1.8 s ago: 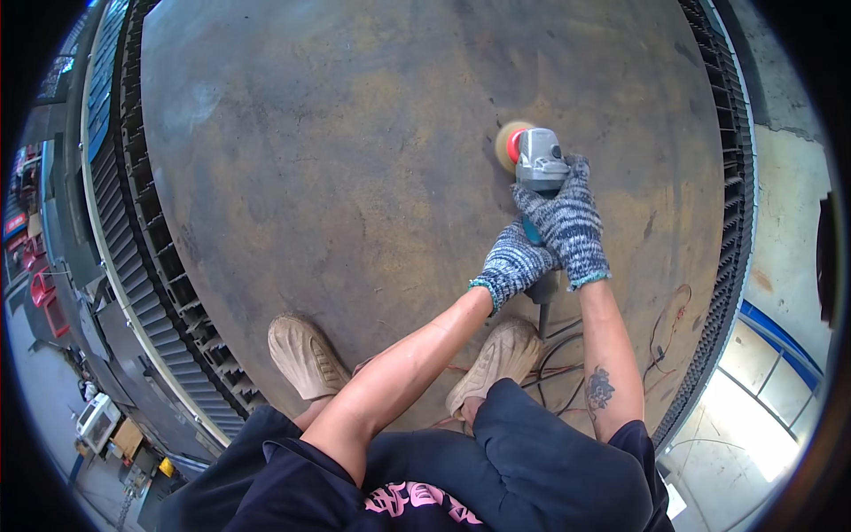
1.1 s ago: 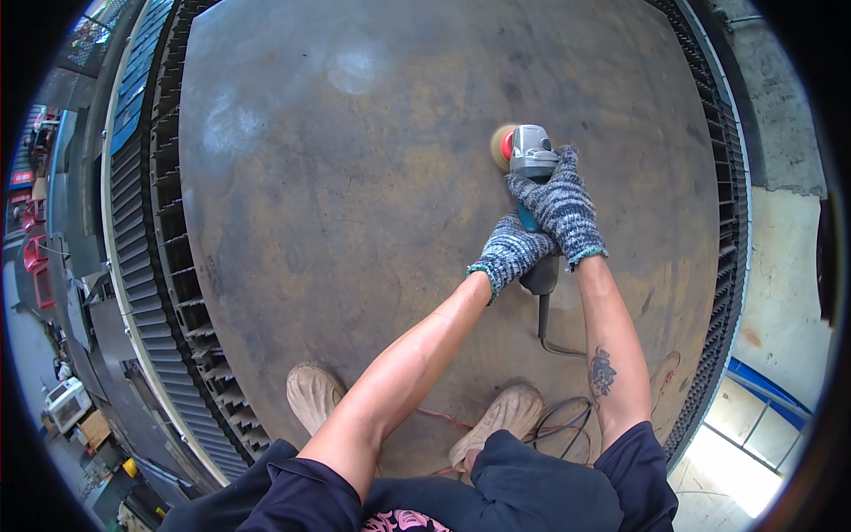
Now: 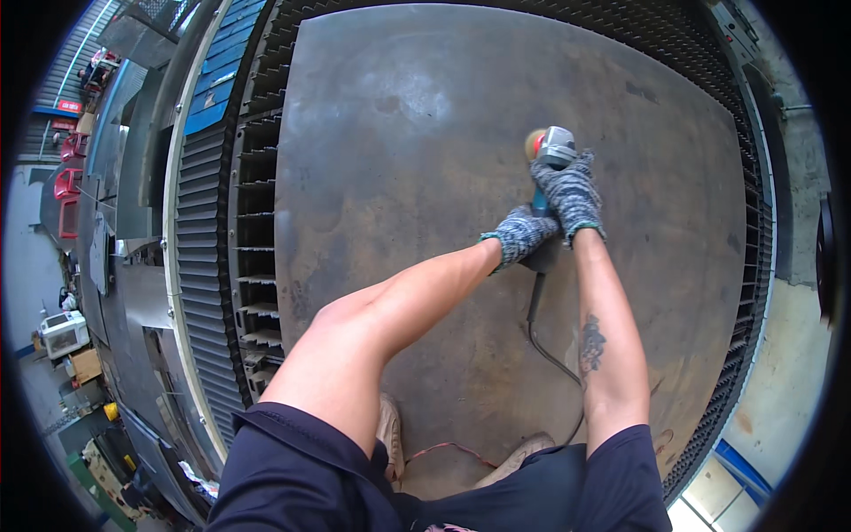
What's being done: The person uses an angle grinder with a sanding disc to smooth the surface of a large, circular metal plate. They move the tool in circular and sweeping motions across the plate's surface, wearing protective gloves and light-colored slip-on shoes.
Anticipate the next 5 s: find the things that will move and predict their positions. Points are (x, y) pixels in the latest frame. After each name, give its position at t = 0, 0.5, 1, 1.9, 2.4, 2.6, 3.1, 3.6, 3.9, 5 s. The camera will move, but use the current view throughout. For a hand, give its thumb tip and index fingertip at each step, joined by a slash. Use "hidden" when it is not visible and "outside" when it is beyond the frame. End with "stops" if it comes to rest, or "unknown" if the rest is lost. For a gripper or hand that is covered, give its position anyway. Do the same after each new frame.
teal angle grinder with red disc: (545, 190) (421, 199) (348, 205) (450, 213) (599, 235) (594, 240) (547, 248) (474, 224) (430, 221) (485, 221)
left hand: (565, 225)/(556, 222) (443, 229)/(446, 223) (375, 234)/(383, 224) (468, 242)/(468, 235) (606, 269)/(591, 263) (602, 277)/(584, 270) (557, 288)/(541, 279) (490, 260)/(485, 252) (447, 256)/(447, 246) (496, 257)/(493, 255)
right hand: (533, 165)/(592, 154) (392, 182)/(455, 140) (309, 199)/(357, 147) (419, 192)/(484, 159) (592, 208)/(641, 211) (586, 219)/(635, 217) (534, 227)/(590, 215) (448, 204)/(519, 175) (399, 206)/(466, 168) (460, 199)/(522, 177)

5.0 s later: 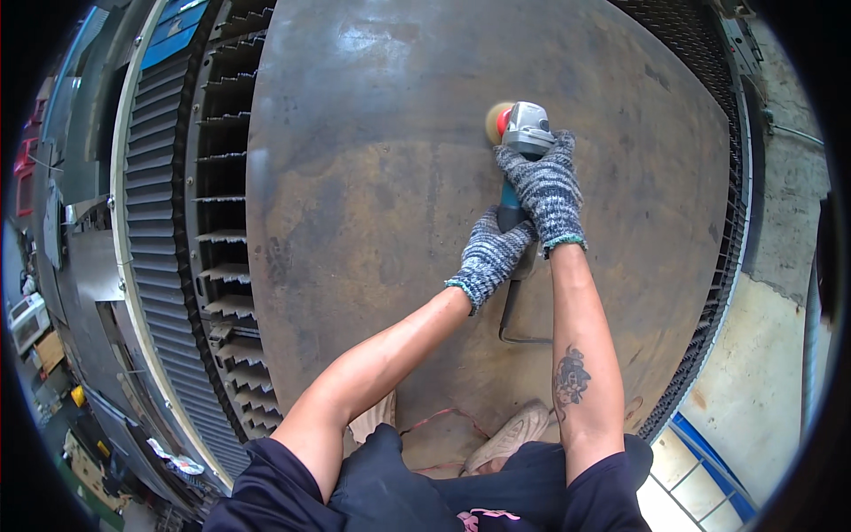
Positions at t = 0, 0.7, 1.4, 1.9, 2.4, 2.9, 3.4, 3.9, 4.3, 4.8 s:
teal angle grinder with red disc: (517, 181) (526, 193) (593, 231) (591, 294) (546, 369) (473, 386) (547, 306) (414, 366) (375, 366) (366, 282)
left hand: (528, 222)/(518, 218) (543, 236)/(528, 228) (602, 273)/(581, 264) (589, 333)/(568, 321) (533, 409)/(516, 384) (479, 432)/(487, 412) (545, 361)/(526, 339) (477, 399)/(477, 387) (436, 371)/(452, 362) (402, 321)/(409, 304)
right hand: (497, 154)/(560, 139) (508, 168)/(572, 149) (588, 207)/(626, 209) (592, 276)/(617, 280) (548, 360)/(573, 360) (457, 397)/(503, 369) (540, 286)/(577, 270) (400, 391)/(417, 332) (364, 397)/(359, 341) (331, 296)/(375, 231)

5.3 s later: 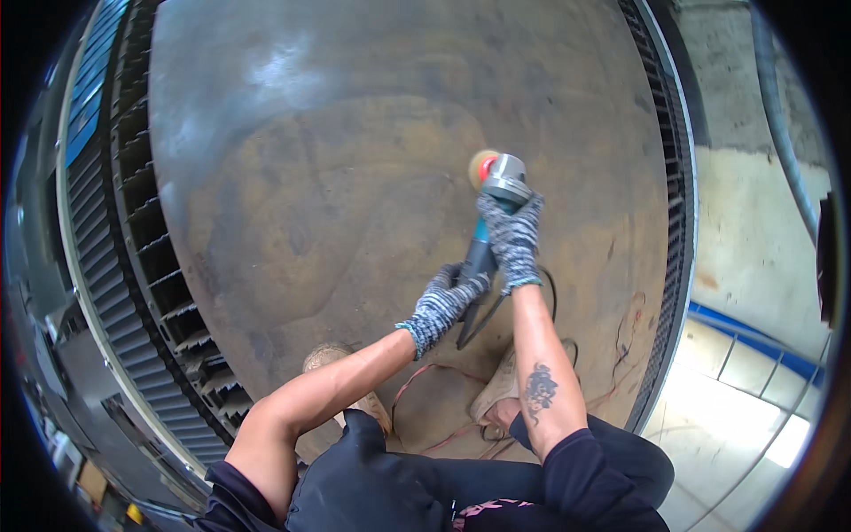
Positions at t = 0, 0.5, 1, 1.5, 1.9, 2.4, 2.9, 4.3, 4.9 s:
teal angle grinder with red disc: (489, 223) (619, 291) (729, 414) (708, 415) (721, 309) (555, 304) (536, 300) (538, 295) (475, 298)
thin red extension cord: (436, 366) (436, 366) (473, 360) (437, 449) (529, 441) stops
left hand: (484, 277)/(470, 269) (508, 393)/(522, 364) (431, 370)/(441, 343) (372, 458)/(371, 449) (303, 312)/(313, 302) (422, 435)/(418, 388) (543, 362)/(520, 336) (541, 339)/(531, 322) (482, 341)/(481, 328)
right hand: (479, 197)/(517, 189) (639, 266)/(635, 265) (714, 421)/(747, 400) (695, 406)/(735, 386) (702, 303)/(746, 265) (540, 297)/(564, 270) (527, 295)/(559, 276) (531, 286)/(559, 275) (464, 310)/(498, 271)

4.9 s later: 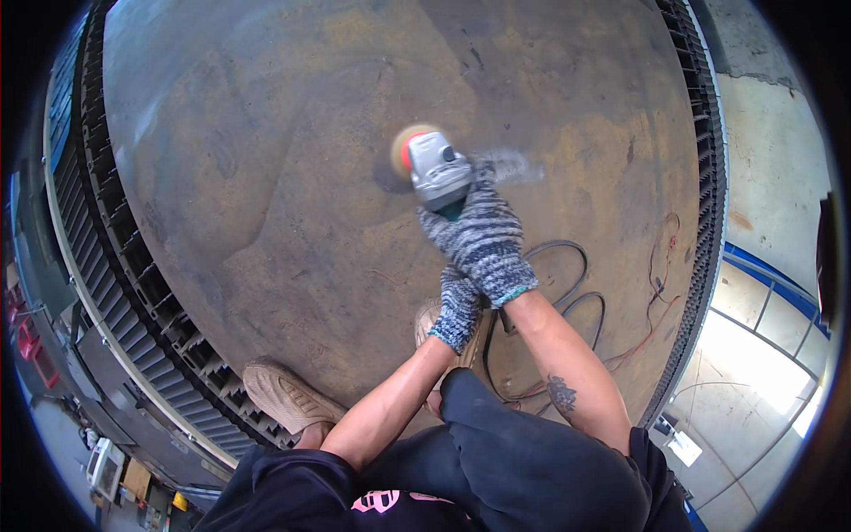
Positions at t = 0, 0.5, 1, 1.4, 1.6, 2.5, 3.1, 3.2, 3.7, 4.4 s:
teal angle grinder with red disc: (452, 205) (520, 157) (433, 186) (427, 182) (476, 160) (400, 160) (453, 122) (468, 110) (476, 94) (357, 112)
left hand: (475, 266)/(473, 250) (532, 220)/(527, 206) (463, 247)/(457, 230) (442, 237)/(456, 230) (496, 228)/(489, 213) (444, 216)/(449, 206) (482, 181)/(483, 178) (496, 170)/(495, 169) (500, 150)/(496, 145) (406, 165)/(405, 154)
right hand: (422, 211)/(469, 158) (495, 140)/(545, 124) (401, 185)/(459, 134) (394, 180)/(454, 127) (446, 153)/(502, 122) (370, 158)/(433, 104) (422, 109)/(489, 68) (438, 93)/(505, 60) (442, 71)/(508, 46) (316, 112)/(385, 48)

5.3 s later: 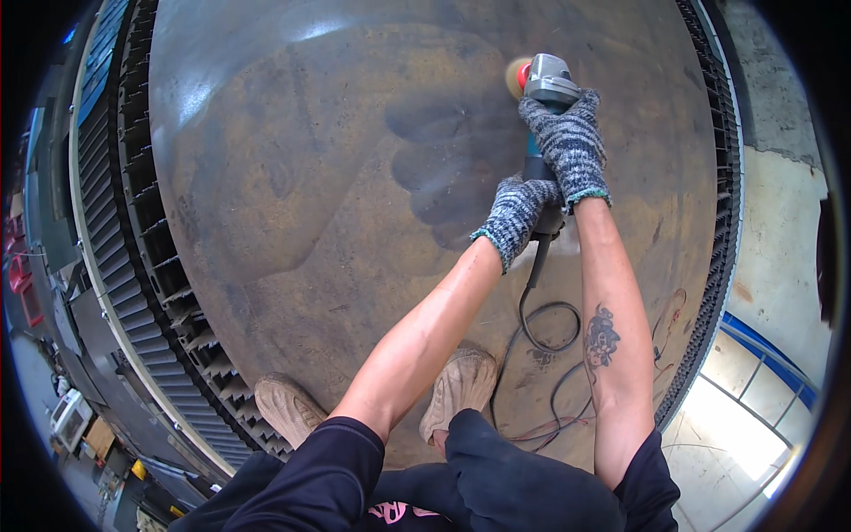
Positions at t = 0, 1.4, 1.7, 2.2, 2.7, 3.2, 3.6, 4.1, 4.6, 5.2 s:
teal angle grinder with red disc: (543, 136) (503, 106) (517, 95) (442, 89) (444, 74) (466, 69) (363, 70) (263, 102) (155, 185) (161, 181)
left hand: (556, 189)/(550, 183) (522, 160)/(520, 157) (539, 145)/(534, 142) (474, 142)/(475, 140) (465, 121)/(477, 131) (484, 118)/(488, 125) (395, 117)/(407, 123) (305, 139)/(321, 136) (182, 254)/(198, 251) (155, 183)/(179, 160)
right hand: (518, 105)/(576, 99) (471, 78)/(551, 60) (492, 65)/(565, 49) (403, 66)/(491, 27) (403, 50)/(488, 13) (426, 42)/(503, 17) (322, 54)/(403, 2) (212, 107)/(273, 24) (128, 203)/(153, 117) (138, 203)/(138, 157)

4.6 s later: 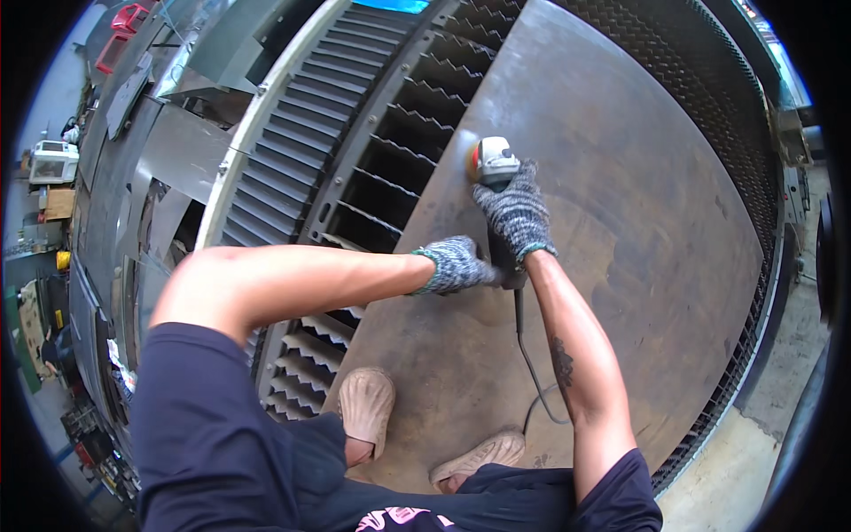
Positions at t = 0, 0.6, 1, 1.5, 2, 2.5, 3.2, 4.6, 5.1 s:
teal angle grinder with red disc: (500, 202) (484, 192) (468, 220) (441, 248) (429, 266) (412, 322) (411, 301) (474, 359) (547, 392)
left hand: (500, 269)/(477, 263) (478, 186)/(488, 186) (465, 218)/(483, 210) (434, 253)/(453, 246) (425, 270)/(441, 265) (409, 326)/(425, 320) (408, 295)/(425, 298) (478, 364)/(467, 364) (562, 390)/(538, 389)
right hand: (476, 187)/(530, 162) (463, 185)/(489, 160) (459, 215)/(476, 184) (429, 253)/(447, 218) (423, 271)/(443, 235) (399, 329)/(422, 292) (400, 308)/(431, 276) (453, 396)/(477, 385) (510, 412)/(531, 406)

